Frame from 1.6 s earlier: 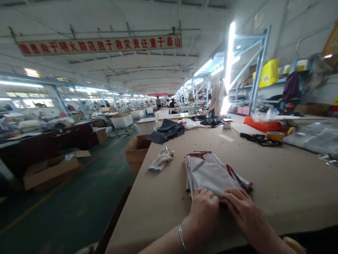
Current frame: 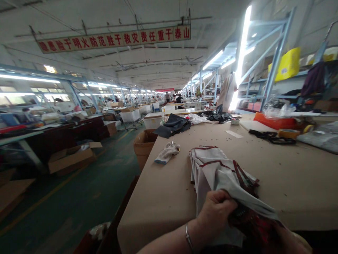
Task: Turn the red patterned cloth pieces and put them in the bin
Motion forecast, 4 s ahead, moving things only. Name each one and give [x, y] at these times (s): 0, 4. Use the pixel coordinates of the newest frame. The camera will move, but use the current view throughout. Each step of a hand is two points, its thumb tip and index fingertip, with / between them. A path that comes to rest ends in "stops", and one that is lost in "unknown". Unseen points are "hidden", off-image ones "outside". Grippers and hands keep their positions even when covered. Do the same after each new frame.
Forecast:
red patterned cloth piece with white lining: [243, 208] outside
left hand: [239, 201]/[232, 210] outside
right hand: [249, 216]/[248, 208] outside

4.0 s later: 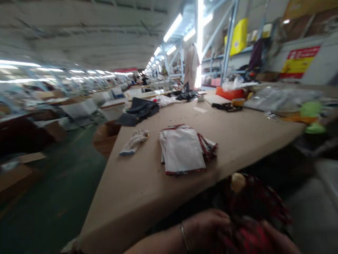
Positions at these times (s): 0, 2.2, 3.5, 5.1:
red patterned cloth piece with white lining: [246, 235] [228, 201] hidden hidden
left hand: [236, 224]/[231, 226] [222, 197]/[225, 205] [172, 172]/[176, 167] unknown
right hand: [251, 208]/[236, 211] [237, 203]/[234, 202] unknown

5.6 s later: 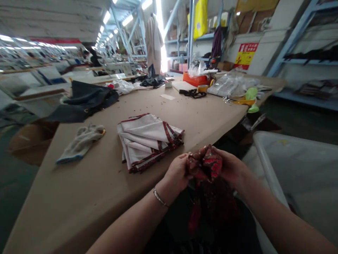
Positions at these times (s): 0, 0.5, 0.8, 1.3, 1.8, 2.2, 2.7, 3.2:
red patterned cloth piece with white lining: [205, 164] [197, 179] [196, 163] [199, 160] [233, 161] [215, 188] [212, 200] [212, 200]
red patterned cloth piece with white lining: [148, 134] [148, 134] [148, 134] [148, 134] [148, 134] [150, 138] [143, 139] [134, 142]
left hand: [198, 158]/[193, 160] [191, 175]/[194, 178] [193, 170]/[193, 165] [189, 178]/[193, 176] [162, 120]/[163, 118] [159, 129]/[161, 125] [159, 123]/[158, 126] [129, 154]/[133, 145]
right hand: [209, 147]/[204, 151] [197, 173]/[194, 177] [198, 170]/[193, 174] [202, 173]/[198, 165] [230, 159]/[226, 161] [221, 183]/[220, 177] [163, 140]/[160, 142] [161, 142]/[156, 140]

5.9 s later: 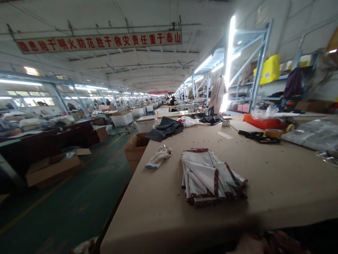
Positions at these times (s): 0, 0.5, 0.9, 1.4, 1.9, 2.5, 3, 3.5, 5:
red patterned cloth piece with white lining: hidden outside [290, 248] [281, 216] [279, 249] [298, 222] outside outside hidden
red patterned cloth piece with white lining: [203, 171] [203, 171] [203, 171] [203, 171] [203, 171] [203, 171] [203, 171] [204, 165] [197, 174]

